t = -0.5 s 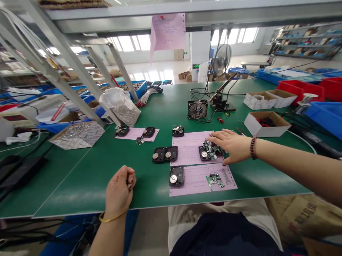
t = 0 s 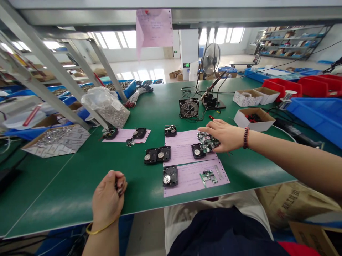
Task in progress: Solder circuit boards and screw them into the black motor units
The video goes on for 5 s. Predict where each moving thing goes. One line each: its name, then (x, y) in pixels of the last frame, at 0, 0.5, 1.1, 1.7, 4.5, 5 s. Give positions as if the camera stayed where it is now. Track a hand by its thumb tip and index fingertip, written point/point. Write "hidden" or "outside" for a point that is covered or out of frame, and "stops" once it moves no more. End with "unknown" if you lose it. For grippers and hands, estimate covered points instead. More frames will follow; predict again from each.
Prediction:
green circuit board panel with wires: (207, 142) (231, 149) (231, 150) (231, 150) (239, 159) (243, 160)
handful of small silver connector boards: (119, 186) (116, 186) (138, 188) hidden (134, 174) (134, 174)
left hand: (116, 169)/(121, 177) (111, 167)/(118, 177) (127, 177)/(126, 178) (132, 171)/(130, 168) unknown
right hand: (213, 149)/(198, 130) (234, 157)/(224, 137) (205, 173)/(201, 164) (179, 190)/(175, 179) (241, 169)/(232, 145) (219, 143)/(216, 136)

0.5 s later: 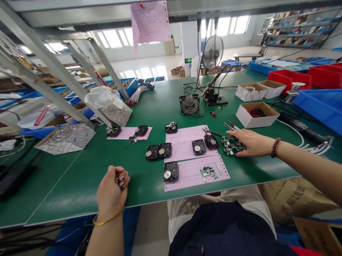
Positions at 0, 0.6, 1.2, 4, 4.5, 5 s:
green circuit board panel with wires: (232, 145) (232, 146) (232, 146) (239, 154) (243, 156) (243, 156)
handful of small silver connector boards: (120, 181) (140, 183) hidden (136, 170) stops
left hand: (115, 163)/(121, 172) (130, 172)/(129, 174) (135, 167)/(133, 164) unknown
right hand: (236, 153)/(225, 133) (205, 169)/(201, 160) (179, 185)/(175, 174) (242, 165)/(234, 140) (220, 139)/(218, 132) (237, 129)/(236, 118)

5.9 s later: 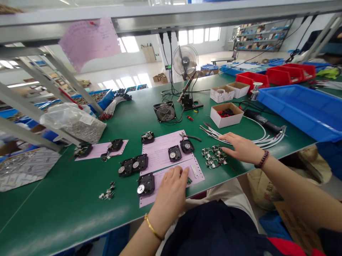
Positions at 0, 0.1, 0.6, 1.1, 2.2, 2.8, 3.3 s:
small green circuit board panel: (188, 181) (183, 179) (175, 179) (176, 189) (183, 197) (185, 201) (181, 170)
black and red handled pliers: (191, 138) (191, 138) (190, 137) (190, 116) (203, 204) (205, 214) (216, 194)
left hand: (180, 183)/(188, 172) (179, 183)/(185, 176) (180, 180)/(175, 168) (179, 183)/(175, 183) (180, 180)/(181, 186) (184, 181)/(186, 189) (184, 171)/(185, 163)
right hand: (222, 148)/(218, 140) (227, 143)/(223, 138) (196, 140)/(194, 135) (194, 117)/(191, 114) (217, 223)/(202, 215) (227, 237)/(210, 227) (231, 214)/(217, 203)

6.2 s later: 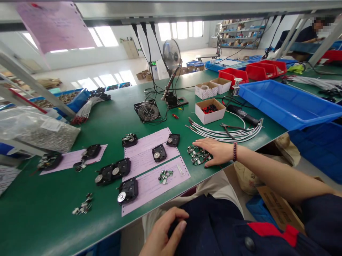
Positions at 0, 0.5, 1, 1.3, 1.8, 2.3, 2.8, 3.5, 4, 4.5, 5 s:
green circuit board panel with wires: (199, 154) (199, 159) (201, 196) (202, 200) (190, 192) (193, 180) (193, 178) (196, 186) (203, 202) (205, 204) (206, 204)
green circuit board strip with red wires: hidden hidden hidden hidden (209, 157) (205, 173) (204, 157) (222, 148) stops
left hand: (185, 222)/(188, 218) (188, 175)/(189, 167) (189, 177)/(194, 181) (185, 176)/(190, 177) (185, 171)/(190, 175) (202, 182)/(192, 170) (198, 182)/(187, 169) (201, 191)/(194, 177) (212, 215)/(209, 215) (213, 221)/(212, 220) (216, 226)/(211, 221)
right hand: (205, 166)/(192, 145) (202, 168)/(199, 139) (199, 172)/(202, 180) (200, 171)/(201, 184) (197, 142)/(206, 146) (194, 154)/(192, 149) (203, 150)/(198, 148) (208, 155)/(205, 152) (196, 176)/(197, 189) (199, 177)/(188, 192) (199, 176)/(188, 189)

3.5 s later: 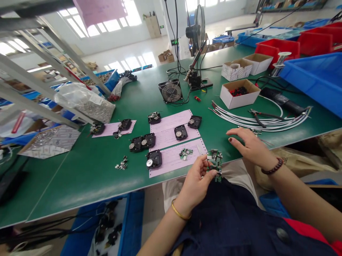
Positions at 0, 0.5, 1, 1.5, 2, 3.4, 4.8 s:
green circuit board panel with wires: (215, 165) (222, 180) (222, 182) (224, 182) (222, 178) (211, 119) (211, 119)
green circuit board strip with red wires: (254, 132) (254, 132) (254, 132) (254, 132) (254, 132) (254, 132) (244, 192)
left hand: (217, 171)/(211, 158) (228, 192)/(224, 192) (230, 198)/(227, 196) (232, 201)/(226, 197) (225, 192)/(224, 186) (193, 158)/(189, 147) (240, 185)/(242, 187)
right hand: (228, 139)/(225, 137) (217, 155)/(215, 168) (221, 156)/(207, 168) (220, 156)/(206, 166) (217, 157)/(216, 169) (219, 114)/(221, 101) (237, 167)/(230, 168)

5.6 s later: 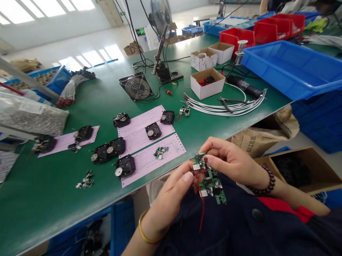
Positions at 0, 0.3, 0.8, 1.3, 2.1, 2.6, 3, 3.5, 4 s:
green circuit board strip with red wires: (208, 178) (209, 176) (203, 169) (197, 154) (195, 113) stops
single small connector board: hidden hidden hidden hidden hidden hidden hidden (91, 189) (159, 172)
left hand: (194, 173)/(207, 168) (206, 186)/(213, 175) (207, 184)/(206, 170) (192, 164)/(195, 161) (170, 162)/(168, 153) (149, 178)/(151, 168) (91, 191)/(95, 185) (91, 192)/(94, 191) (157, 179)/(159, 177)
right hand: (201, 159)/(203, 160) (204, 156)/(203, 157) (200, 154)/(199, 158) (207, 140)/(198, 146) (200, 110)/(199, 113) (202, 112)/(201, 109) (207, 109)/(206, 105) (206, 106)/(207, 105) (163, 179)/(161, 165)

